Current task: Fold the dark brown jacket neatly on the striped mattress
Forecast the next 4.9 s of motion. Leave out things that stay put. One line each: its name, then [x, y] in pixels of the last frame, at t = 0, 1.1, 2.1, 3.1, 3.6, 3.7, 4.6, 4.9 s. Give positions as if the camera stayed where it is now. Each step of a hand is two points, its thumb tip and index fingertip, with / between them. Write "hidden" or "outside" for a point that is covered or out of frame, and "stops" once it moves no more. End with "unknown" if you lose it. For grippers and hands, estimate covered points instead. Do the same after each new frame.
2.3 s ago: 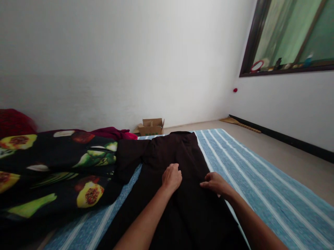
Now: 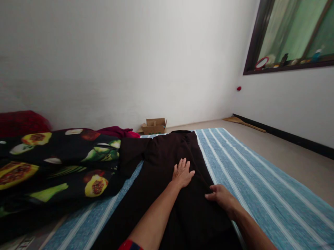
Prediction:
dark brown jacket: [173, 187] [169, 176] [173, 179] [172, 176] [171, 179] [171, 179] [169, 196] [169, 201]
left hand: [194, 171]/[189, 162] [194, 160]/[188, 153] unknown
right hand: [205, 198]/[203, 196] [202, 172]/[206, 176] [183, 137]/[185, 137] [185, 141]/[184, 139] [187, 143]/[183, 142] [190, 143]/[187, 142] [190, 218]/[188, 199] [189, 219]/[188, 200]

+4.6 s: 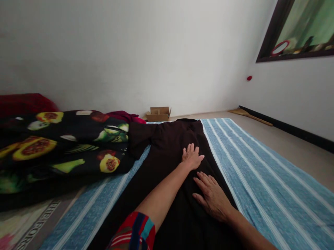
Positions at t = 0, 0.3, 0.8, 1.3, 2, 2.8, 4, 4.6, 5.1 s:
dark brown jacket: [175, 176] [174, 182] [172, 186] [171, 184] [171, 184] [169, 184] [173, 185] [172, 179] [171, 179]
left hand: [203, 156]/[197, 148] [201, 161]/[195, 153] [195, 170]/[190, 160] [182, 172]/[177, 162] [161, 177]/[153, 169] [150, 184]/[139, 176] [176, 164]/[170, 155] [175, 161]/[166, 155] [175, 153]/[168, 149]

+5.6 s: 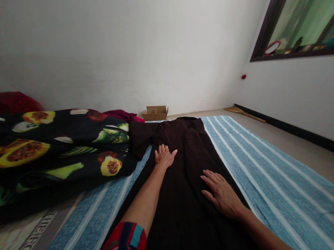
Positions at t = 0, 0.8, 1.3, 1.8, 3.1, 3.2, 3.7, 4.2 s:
dark brown jacket: [179, 176] [183, 166] [183, 166] [183, 166] [185, 176] [185, 175] [184, 173] [183, 170]
left hand: [176, 150]/[166, 146] [175, 145]/[167, 143] [175, 145]/[166, 141] [174, 145]/[166, 140] [176, 143]/[173, 141] [176, 143]/[173, 141] [172, 143]/[167, 141] [172, 144]/[167, 143]
right hand: [204, 192]/[200, 178] [205, 186]/[203, 172] [205, 185]/[204, 173] [204, 185]/[203, 172] [204, 190]/[201, 177] [204, 191]/[201, 177] stops

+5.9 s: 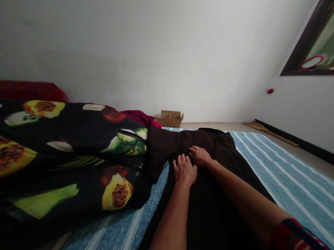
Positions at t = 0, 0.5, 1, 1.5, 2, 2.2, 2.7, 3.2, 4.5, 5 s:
dark brown jacket: [206, 189] [203, 188] [203, 187] [203, 187] [203, 186] [202, 185] [202, 184] [208, 182] [221, 190] [222, 202]
left hand: [195, 165]/[188, 157] [196, 166]/[189, 158] [196, 166]/[189, 158] [196, 166]/[188, 158] [196, 166]/[188, 158] [195, 165]/[188, 158] [193, 168]/[188, 161] [195, 165]/[191, 156] [166, 212]/[165, 192] unknown
right hand: [190, 153]/[189, 149] [187, 144]/[188, 142] [185, 142]/[187, 139] [185, 141]/[187, 139] [186, 139]/[187, 139] [187, 135]/[184, 131] [168, 144]/[162, 144] [202, 132]/[202, 128] [247, 162]/[248, 156] [255, 166]/[253, 166]

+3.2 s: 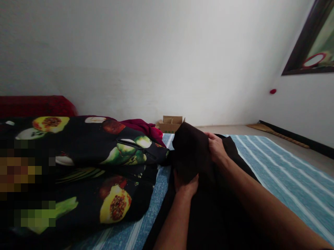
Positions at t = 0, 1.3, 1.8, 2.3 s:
dark brown jacket: [209, 191] [222, 201] [225, 213] outside
left hand: [196, 172]/[192, 163] [165, 225]/[165, 202] unknown
right hand: [201, 139]/[200, 135] [249, 169]/[249, 163] [258, 174]/[255, 173] unknown

